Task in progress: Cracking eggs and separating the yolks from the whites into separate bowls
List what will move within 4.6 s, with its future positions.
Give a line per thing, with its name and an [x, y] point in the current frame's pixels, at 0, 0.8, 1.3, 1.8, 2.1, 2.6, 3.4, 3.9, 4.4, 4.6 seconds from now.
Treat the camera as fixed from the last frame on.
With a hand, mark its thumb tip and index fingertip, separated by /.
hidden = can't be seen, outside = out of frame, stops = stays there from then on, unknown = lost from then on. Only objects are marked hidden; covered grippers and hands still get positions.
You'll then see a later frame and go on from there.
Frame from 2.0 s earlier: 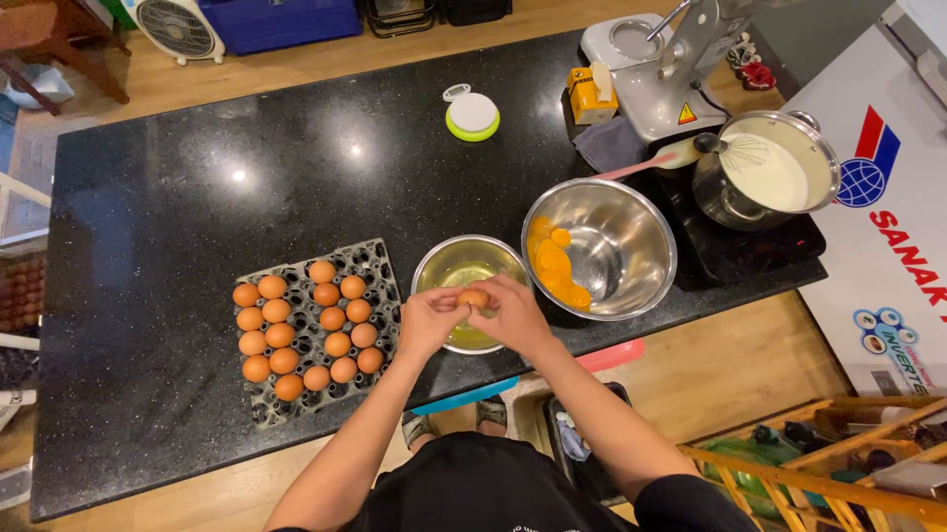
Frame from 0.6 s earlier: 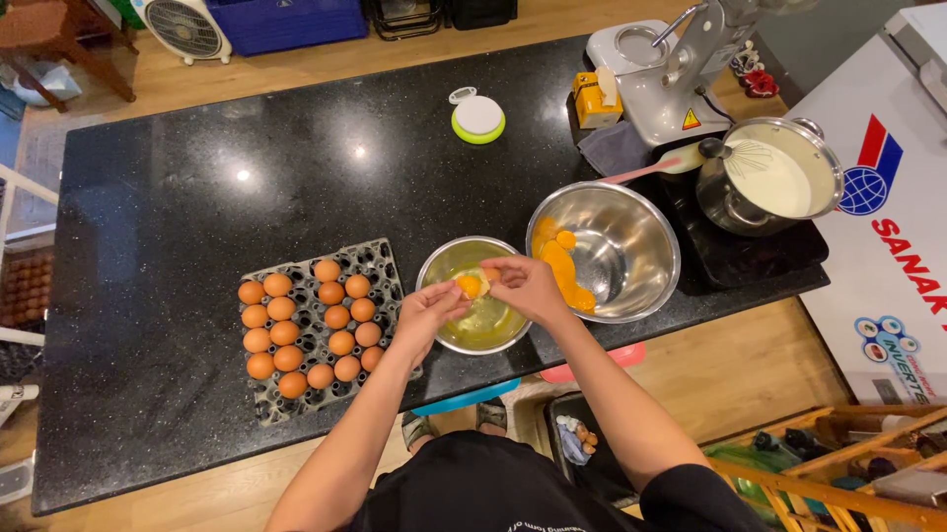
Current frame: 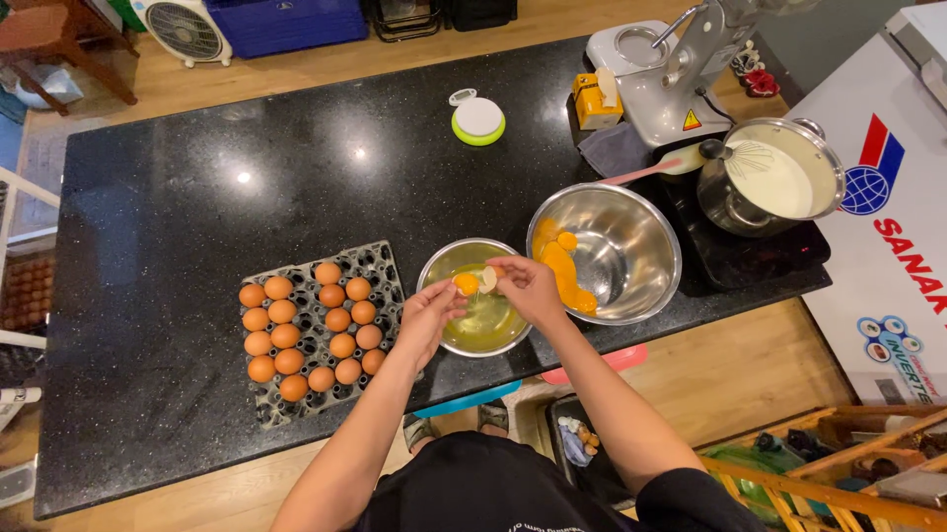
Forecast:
left hand: [455, 285]/[457, 279] [452, 277]/[453, 270] [470, 274]/[461, 260] [463, 280]/[459, 266] [461, 278]/[458, 269] [448, 271]/[453, 262] [468, 272]/[460, 263] [451, 280]/[446, 272] [453, 285]/[452, 281] [459, 284]/[457, 280]
right hand: [498, 284]/[489, 260] [503, 278]/[497, 270] [492, 274]/[483, 276] [500, 257]/[496, 261] [487, 266]/[485, 264] [501, 266]/[503, 265] [486, 270]/[479, 266] [488, 270]/[481, 276] [482, 266]/[477, 270] [478, 266]/[472, 269]

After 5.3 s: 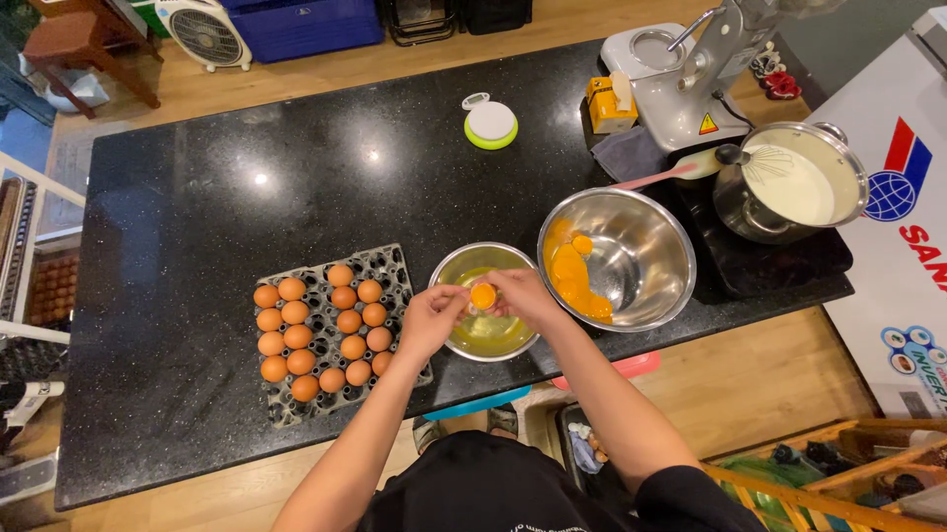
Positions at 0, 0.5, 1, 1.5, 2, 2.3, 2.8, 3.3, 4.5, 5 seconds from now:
brown egg: [481, 297] [499, 282] [560, 250] [545, 260] [507, 286] [609, 359] hidden hidden hidden hidden
brown egg: [370, 291] [370, 291] [370, 291] [370, 291] [370, 291] [381, 284] [428, 280] [528, 317] [490, 310] [490, 303]
left hand: [470, 297]/[470, 292] [473, 290]/[477, 285] [469, 298]/[469, 291] [473, 284]/[469, 274] [487, 292]/[484, 276] [382, 292]/[377, 275] [422, 279]/[418, 260] [513, 321]/[498, 300] [492, 321]/[479, 303] [476, 308]/[471, 300]
right hand: [484, 278]/[480, 282] [501, 262]/[496, 270] [565, 234]/[561, 238] [559, 251]/[558, 234] [516, 277]/[503, 279] [624, 355]/[595, 352] [647, 403]/[643, 398] [524, 331]/[525, 301] [490, 323]/[489, 301] [501, 309]/[499, 285]

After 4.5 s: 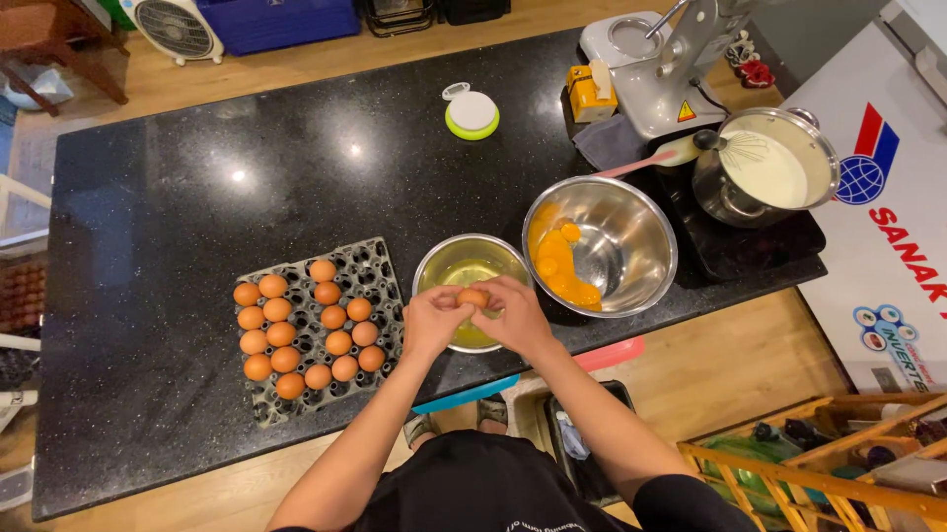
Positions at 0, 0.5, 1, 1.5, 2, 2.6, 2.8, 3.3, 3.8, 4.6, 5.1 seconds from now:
brown egg: [473, 299] [473, 292] [461, 281] [467, 277] [468, 266] [468, 265] [464, 265] [471, 268] [481, 252] [466, 269] [463, 276]
left hand: [476, 309]/[463, 292] [460, 297]/[454, 289] [449, 292]/[443, 276] [461, 288]/[448, 264] [446, 267]/[429, 242] [459, 279]/[449, 259] [452, 280]/[445, 262] [464, 282]/[453, 256] [454, 272]/[439, 249] [455, 284]/[447, 264] [446, 280]/[440, 265]
right hand: [474, 312]/[472, 289] [485, 297]/[482, 273] [492, 282]/[491, 256] [484, 284]/[483, 262] [486, 275]/[484, 256] [480, 273]/[481, 246] [482, 269]/[484, 242] [491, 271]/[483, 257] [502, 254]/[494, 232] [485, 273]/[485, 250] [489, 279]/[483, 262]

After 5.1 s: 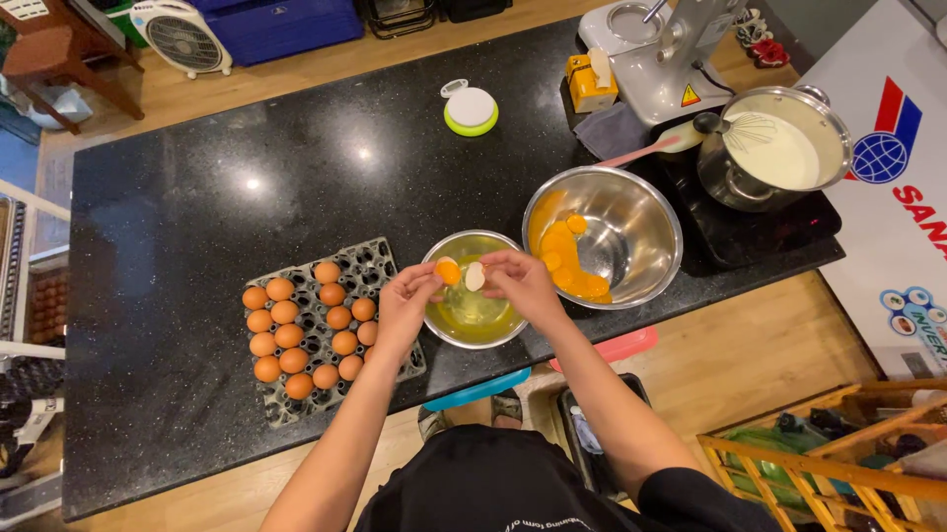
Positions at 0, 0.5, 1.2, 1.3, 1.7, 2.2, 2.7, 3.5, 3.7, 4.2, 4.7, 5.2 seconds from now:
brown egg: [459, 273] [461, 274] [460, 277] [462, 278] [466, 280] [467, 281] [499, 270] [601, 264] [644, 297] hidden hidden hidden
brown egg: [363, 309] [363, 309] [363, 309] [363, 309] [363, 309] [363, 309] [363, 309] [363, 309] [363, 309] [366, 307] [496, 313] [506, 293]
left hand: [443, 278]/[437, 263] [438, 274]/[443, 268] [445, 278]/[448, 272] [442, 280]/[446, 275] [444, 283]/[448, 277] [444, 284]/[449, 275] [485, 274]/[483, 263] [603, 271]/[597, 261] [580, 284]/[569, 257] [371, 306]/[370, 291] [487, 310]/[478, 282] [467, 312]/[459, 295]
right hand: [486, 275]/[480, 259] [487, 274]/[480, 255] [478, 276]/[471, 262] [484, 275]/[477, 262] [488, 276]/[482, 263] [498, 275]/[492, 261] [534, 262]/[531, 248] [610, 259]/[603, 252] [657, 294]/[645, 293] [647, 325]/[652, 317] [488, 325]/[487, 290] [500, 305]/[496, 277]

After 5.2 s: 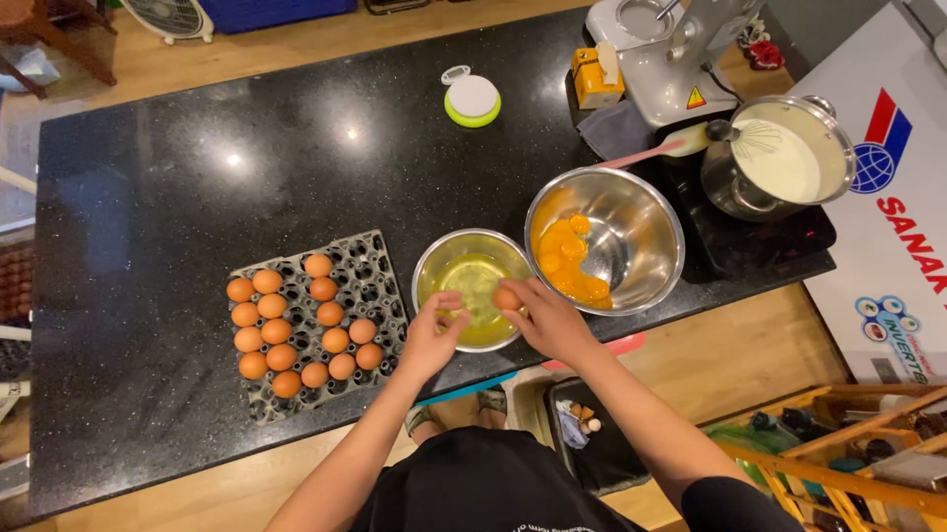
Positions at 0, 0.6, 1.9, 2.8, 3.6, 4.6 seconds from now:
brown egg: [507, 297] [476, 294] [472, 276] [489, 276] [482, 265] [481, 270]
left hand: [469, 317]/[460, 298] [475, 309]/[463, 287] [451, 285]/[450, 276] [481, 285]/[484, 261] [472, 280]/[463, 261] [471, 285]/[464, 259]
right hand: [505, 313]/[501, 283] [479, 310]/[480, 285] [517, 276]/[507, 253] [508, 278]/[496, 263] [504, 265]/[497, 246] [502, 272]/[493, 259]

